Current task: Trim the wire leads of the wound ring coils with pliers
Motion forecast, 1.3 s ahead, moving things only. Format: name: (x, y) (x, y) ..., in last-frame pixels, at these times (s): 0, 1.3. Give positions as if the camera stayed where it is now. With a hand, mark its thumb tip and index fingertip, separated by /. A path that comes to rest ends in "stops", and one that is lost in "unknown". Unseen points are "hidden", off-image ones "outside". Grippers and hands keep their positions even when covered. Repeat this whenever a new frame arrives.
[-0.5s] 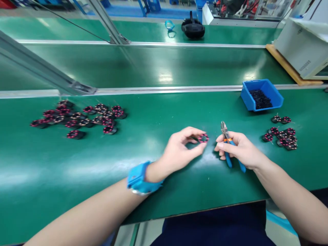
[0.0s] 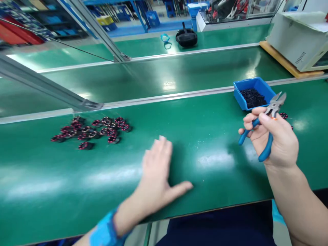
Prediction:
blue-handled cutting pliers: (268, 118) (242, 148)
left hand: (188, 179)/(169, 142) (267, 146)/(261, 129)
right hand: (261, 115)/(258, 112) (230, 153)/(232, 145)

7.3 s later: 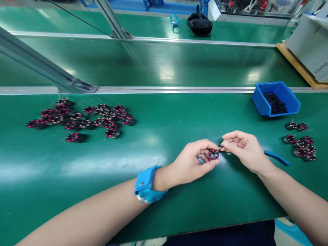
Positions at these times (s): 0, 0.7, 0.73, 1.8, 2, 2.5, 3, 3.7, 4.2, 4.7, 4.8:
red wound ring coil: (214, 154) (214, 155) (214, 155) (214, 155) (214, 155) (213, 156) (214, 156) (215, 158) (216, 160) stops
left hand: (220, 163)/(220, 153) (220, 163)/(220, 153) (220, 163)/(220, 153) (219, 163)/(220, 154) (219, 163)/(220, 154) (219, 164)/(220, 155) (219, 165)/(220, 154) (219, 167)/(219, 156) (221, 170)/(219, 160) stops
right hand: (221, 144)/(224, 140) (222, 144)/(225, 140) (222, 144)/(224, 140) (222, 144)/(225, 141) (222, 145)/(224, 141) (220, 150)/(222, 144) (223, 154)/(220, 149) (224, 156)/(221, 159) (224, 156)/(218, 159) (223, 159)/(216, 164) (224, 160)/(218, 167)

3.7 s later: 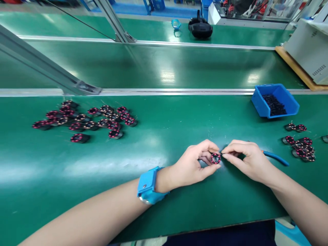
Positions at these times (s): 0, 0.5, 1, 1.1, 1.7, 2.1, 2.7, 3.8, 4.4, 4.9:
red wound ring coil: (216, 159) (217, 160) (217, 162) (217, 161) (191, 124) stops
red wound ring coil: hidden hidden hidden hidden hidden hidden (213, 154) (218, 160) stops
left hand: (220, 167)/(220, 157) (221, 170)/(220, 161) (222, 171)/(220, 163) (222, 171)/(219, 163) (217, 134)/(217, 115) (281, 146)/(283, 133) (220, 162)/(219, 150) (223, 171)/(225, 160) stops
right hand: (225, 156)/(221, 160) (225, 156)/(219, 160) (224, 159)/(217, 164) (224, 160)/(218, 167) (230, 162)/(218, 156) (245, 176)/(225, 172) (233, 135)/(233, 132) (223, 147)/(225, 142) (224, 149)/(225, 143) (222, 152)/(223, 147)

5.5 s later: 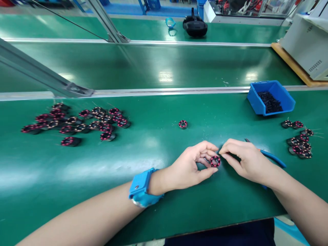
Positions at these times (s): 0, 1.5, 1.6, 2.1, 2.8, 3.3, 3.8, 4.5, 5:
red wound ring coil: (215, 161) (236, 129) stops
copper wound ring coil: hidden hidden hidden hidden (227, 148) (222, 156) (226, 156) (225, 159) (225, 159)
left hand: (218, 171)/(220, 155) (202, 143)/(195, 119) (206, 134)/(202, 112) (281, 134)/(289, 117) (234, 157)/(239, 152) (225, 169)/(227, 156) (229, 167)/(229, 155) (228, 168)/(235, 157) (228, 167)/(233, 158)
right hand: (224, 155)/(220, 160) (233, 143)/(229, 133) (228, 148)/(222, 141) (256, 169)/(230, 159) (262, 105)/(262, 106) (258, 109)/(257, 106) (267, 102)/(263, 104) (236, 147)/(239, 153) (235, 149)/(237, 155)

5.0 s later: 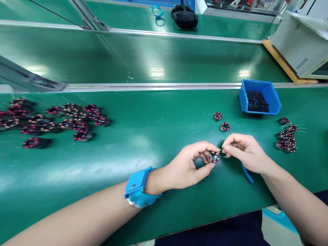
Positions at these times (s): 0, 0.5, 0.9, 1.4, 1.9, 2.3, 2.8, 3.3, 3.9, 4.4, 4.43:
copper wound ring coil: (214, 157) (211, 156) (211, 156) (215, 156) (215, 156) (213, 156) (209, 117) stops
red wound ring coil: hidden hidden hidden hidden hidden hidden hidden (262, 136) (204, 153) (205, 147) (205, 146)
right hand: (223, 148)/(225, 153) (292, 109)/(265, 102) (289, 106)/(263, 101) (225, 155)/(218, 155) (223, 153)/(220, 158) (222, 155)/(212, 155) (234, 147)/(227, 136) (272, 122)/(266, 109) (247, 101)/(250, 100) (223, 135)/(222, 136) (217, 141)/(218, 142)

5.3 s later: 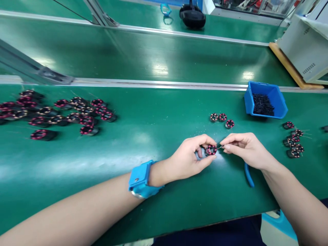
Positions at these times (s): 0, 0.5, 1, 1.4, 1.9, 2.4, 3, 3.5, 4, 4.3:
left hand: (215, 156)/(217, 149) (215, 158)/(217, 150) (216, 157)/(217, 151) (216, 157)/(216, 149) (216, 158)/(216, 149) (217, 159)/(216, 150) (218, 163)/(218, 152) stops
right hand: (223, 149)/(220, 147) (222, 150)/(219, 148) (222, 150)/(220, 149) (221, 153)/(216, 147) (225, 150)/(219, 147) (224, 150)/(218, 153) (226, 154)/(222, 152) (225, 157)/(222, 157) (226, 158)/(223, 154) (225, 154)/(222, 157)

